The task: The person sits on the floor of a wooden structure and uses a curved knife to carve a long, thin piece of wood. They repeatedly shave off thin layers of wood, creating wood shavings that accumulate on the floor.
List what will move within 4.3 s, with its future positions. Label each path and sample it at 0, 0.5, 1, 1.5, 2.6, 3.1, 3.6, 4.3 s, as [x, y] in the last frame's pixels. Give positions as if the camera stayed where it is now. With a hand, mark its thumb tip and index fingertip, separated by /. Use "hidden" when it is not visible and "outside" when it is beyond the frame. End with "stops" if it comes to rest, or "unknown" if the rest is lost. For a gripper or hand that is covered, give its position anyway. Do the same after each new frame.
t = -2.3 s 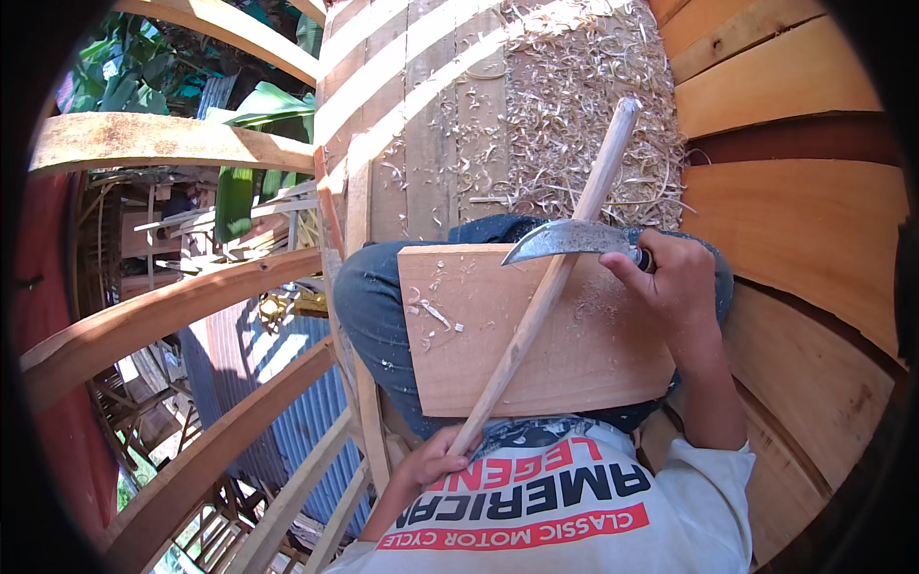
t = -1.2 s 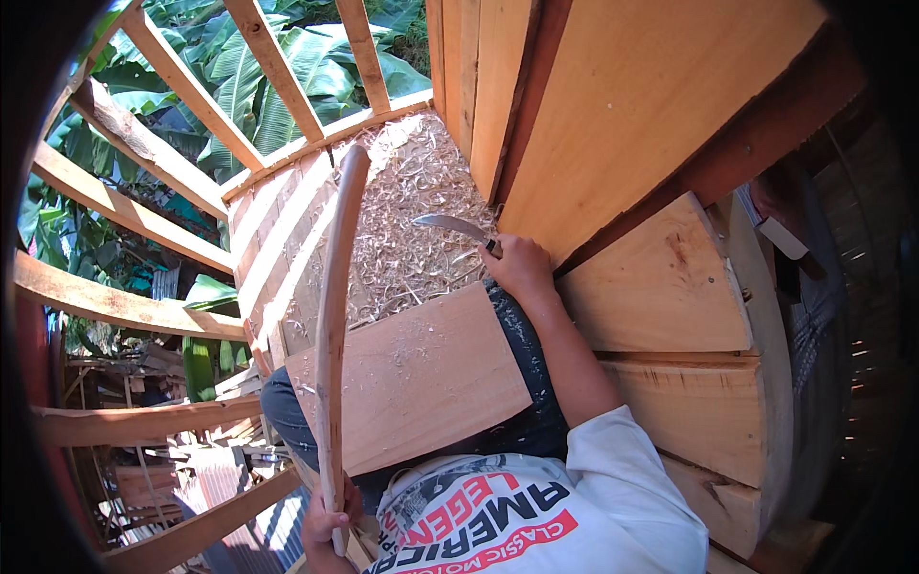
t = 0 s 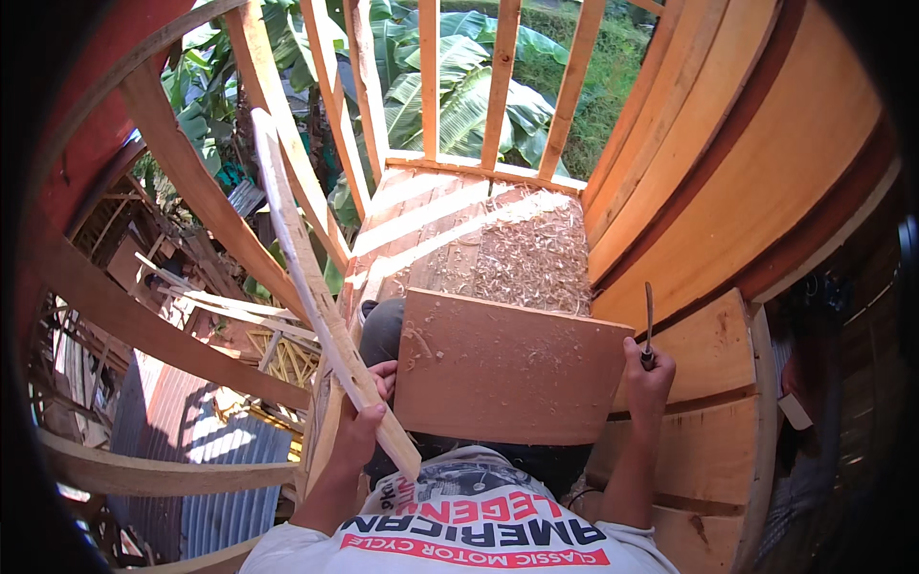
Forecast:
long wooden slat with holes: [316, 309] [383, 251] [474, 209] [510, 214] [514, 169] [532, 197] [553, 219] [576, 251]
curved knife: [649, 327] [630, 321] [618, 274] [616, 292] [533, 275] [559, 282] [579, 262] [648, 229]
left hand: [385, 408]/[386, 391] [409, 368]/[396, 351] [472, 304]/[452, 274] [511, 307]/[495, 287] [471, 281]/[472, 276] [511, 325]/[492, 291] [513, 351]/[494, 307] [501, 385]/[493, 337]
right hand: [631, 342]/[638, 372] [610, 334]/[610, 349] [569, 279]/[564, 292] [576, 311]/[587, 327] [528, 302]/[531, 320] [560, 288]/[569, 296] [593, 247]/[605, 267] [634, 240]/[641, 268]

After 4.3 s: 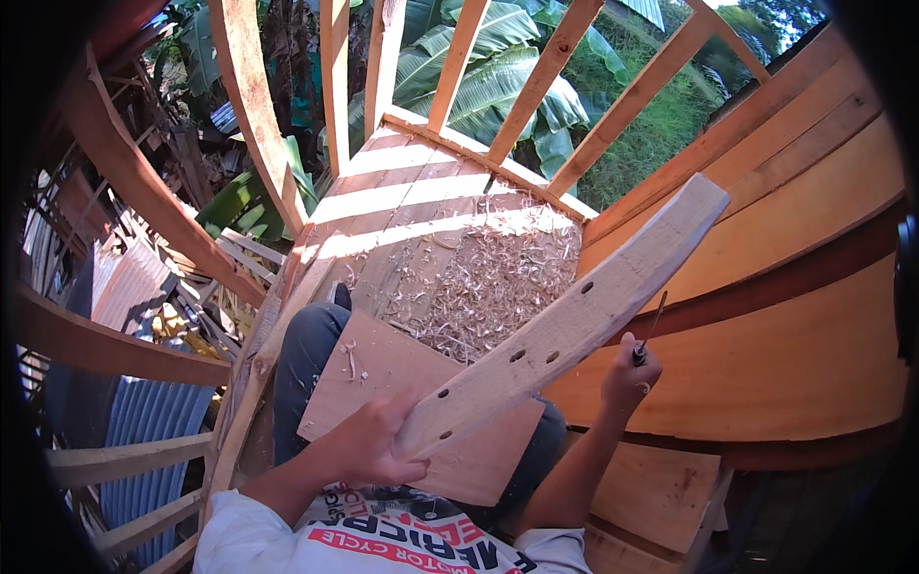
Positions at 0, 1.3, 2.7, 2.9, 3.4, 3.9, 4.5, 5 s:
long wooden slat with holes: [560, 333] [459, 377] [487, 397] [483, 395] [477, 376] [471, 369] [470, 379] [464, 379]
curved knife: [652, 326] [479, 391] [460, 428] [454, 425] [458, 393] [463, 384] [506, 352] [529, 350]
left hand: [421, 467]/[428, 404] [412, 454]/[428, 444] [411, 487]/[434, 482] [406, 475]/[430, 477] [404, 440]/[430, 450] [404, 437]/[431, 444] [406, 439]/[432, 448] [408, 450]/[428, 453]
right hand: [631, 332]/[625, 367] [486, 412]/[498, 424] [468, 444]/[498, 461] [463, 442]/[497, 461] [465, 409]/[503, 431] [471, 398]/[505, 413] [498, 376]/[527, 399] [533, 364]/[554, 393]

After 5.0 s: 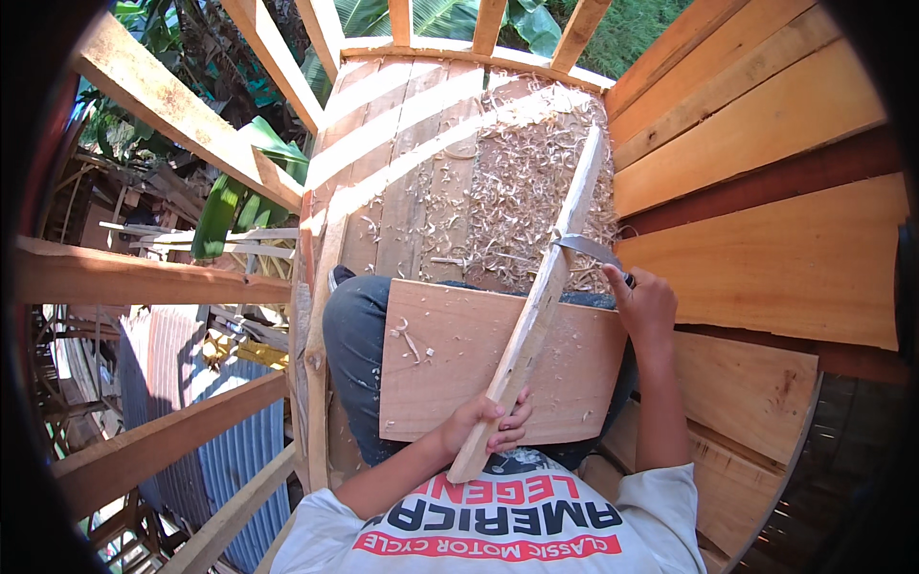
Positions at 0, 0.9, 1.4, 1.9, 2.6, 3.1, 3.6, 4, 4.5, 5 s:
long wooden slat with holes: [538, 309] [543, 324] [529, 303] [522, 310] [523, 311] [522, 314] [519, 312] [516, 310] [526, 316] [525, 309]
curved knife: [596, 251] [622, 243] [549, 335] [564, 278] [540, 358] [586, 261] [594, 274] [528, 338] [599, 284] [552, 318]
left hand: [499, 411]/[520, 402] [508, 435]/[506, 419] [506, 424]/[504, 399] [507, 422]/[504, 398] [505, 418]/[494, 380] [505, 418]/[498, 379] [493, 420]/[497, 400] [493, 410]/[498, 399] [492, 423]/[494, 408] [506, 418]/[503, 403]
right hand: [606, 267]/[632, 293] [627, 262]/[643, 296] [552, 347]/[595, 351] [571, 292]/[607, 309] [564, 350]/[577, 367] [605, 280]/[611, 292] [587, 301]/[605, 317] [540, 357]/[564, 359] [597, 312]/[611, 328] [566, 338]/[585, 344]

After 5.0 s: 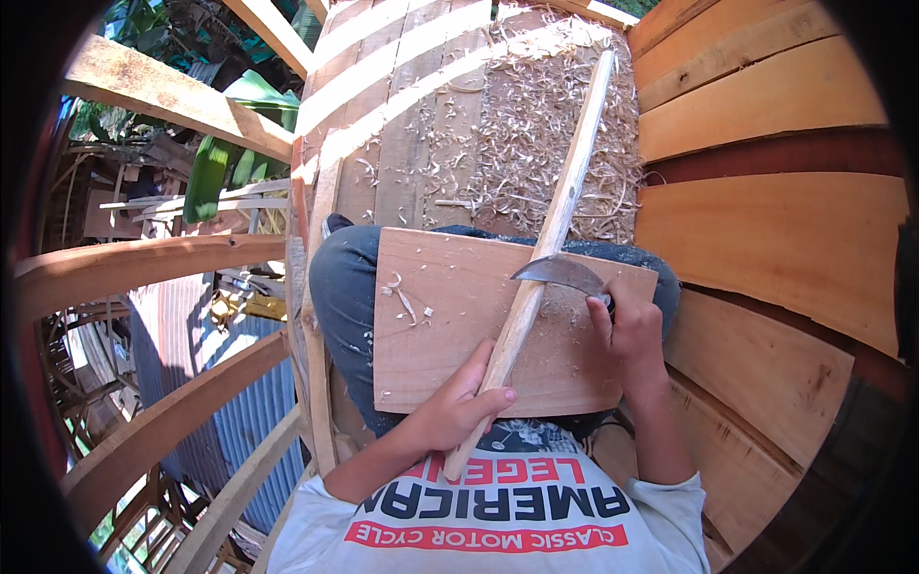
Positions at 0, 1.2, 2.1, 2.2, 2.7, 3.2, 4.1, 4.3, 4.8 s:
long wooden slat with holes: [540, 263] [527, 261] [531, 274] [532, 275] [539, 279] [592, 248] [642, 250] [641, 244] [650, 212]
curved knife: [570, 273] [551, 318] [565, 309] [583, 279] [656, 220] [646, 242] [697, 257] [701, 257] [596, 310]
left hand: [516, 392]/[513, 371] [507, 397]/[476, 334] [501, 423]/[470, 366] [497, 425]/[469, 368] [493, 429]/[475, 368] [501, 412]/[471, 345] [520, 454]/[501, 347] [536, 441]/[556, 388] [555, 406]/[572, 354]
right hand: [586, 297]/[607, 303] [569, 333]/[603, 338] [578, 323]/[615, 325] [595, 296]/[630, 303] [659, 237]/[670, 275] [571, 286]/[561, 279] [615, 296]/[600, 291] [612, 296]/[605, 277] [618, 296]/[627, 318]

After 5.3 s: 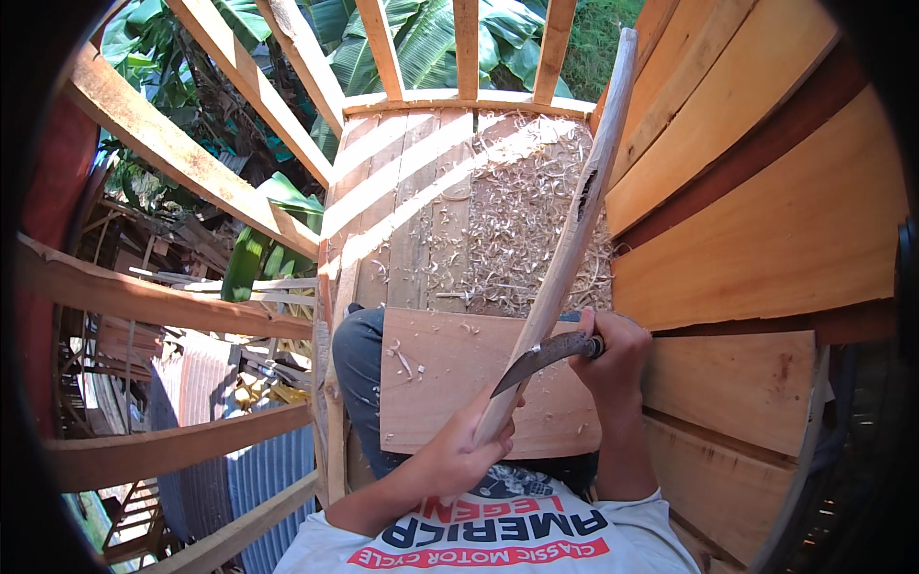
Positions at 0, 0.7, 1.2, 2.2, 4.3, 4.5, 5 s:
long wooden slat with holes: [557, 284] [558, 280] [543, 269] [556, 298] [540, 283] [548, 295] [548, 299]
curved knife: [553, 349] [548, 323] [554, 290] [617, 292] [505, 369] [524, 369] [543, 341]
left hand: [510, 442]/[524, 402] [489, 436]/[500, 400] [473, 452]/[482, 415] [397, 546]/[505, 412] [496, 427]/[509, 392] [498, 436]/[513, 404] [502, 448]/[515, 410]
right hand: [589, 314]/[595, 339] [571, 319]/[581, 339] [560, 313]/[584, 320] [546, 334]/[554, 306] [514, 383]/[555, 377] [524, 381]/[578, 369] [542, 355]/[598, 349]

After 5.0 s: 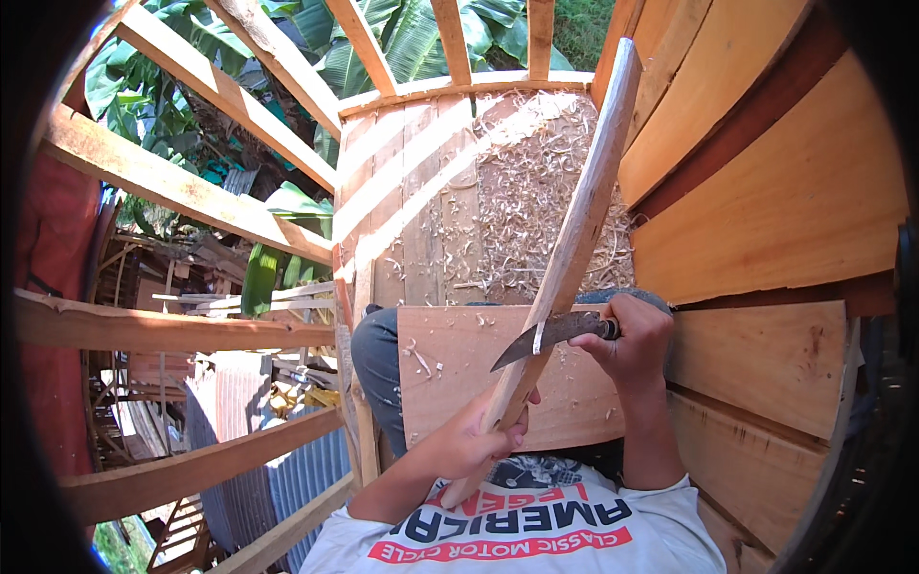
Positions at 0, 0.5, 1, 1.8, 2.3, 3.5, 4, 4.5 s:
long wooden slat with holes: [560, 284] [541, 284] [538, 302] [352, 275] [335, 273] [339, 289] [527, 273] [534, 284]
curved knife: [560, 329] [552, 313] [600, 245] [624, 293] [639, 284] [642, 272] [543, 334] [540, 308]
left hand: [523, 443]/[536, 402] [503, 448]/[528, 406] [501, 450]/[524, 410] [396, 389]/[390, 350] [393, 392]/[385, 341] [388, 386]/[382, 335] [501, 413]/[514, 371] [503, 419]/[520, 379]
right hand: [558, 343]/[618, 331] [551, 327]/[614, 322] [607, 269]/[628, 297] [627, 318]/[642, 339] [635, 302]/[646, 328] [640, 294]/[652, 315] [561, 327]/[583, 342] [577, 290]/[582, 300]

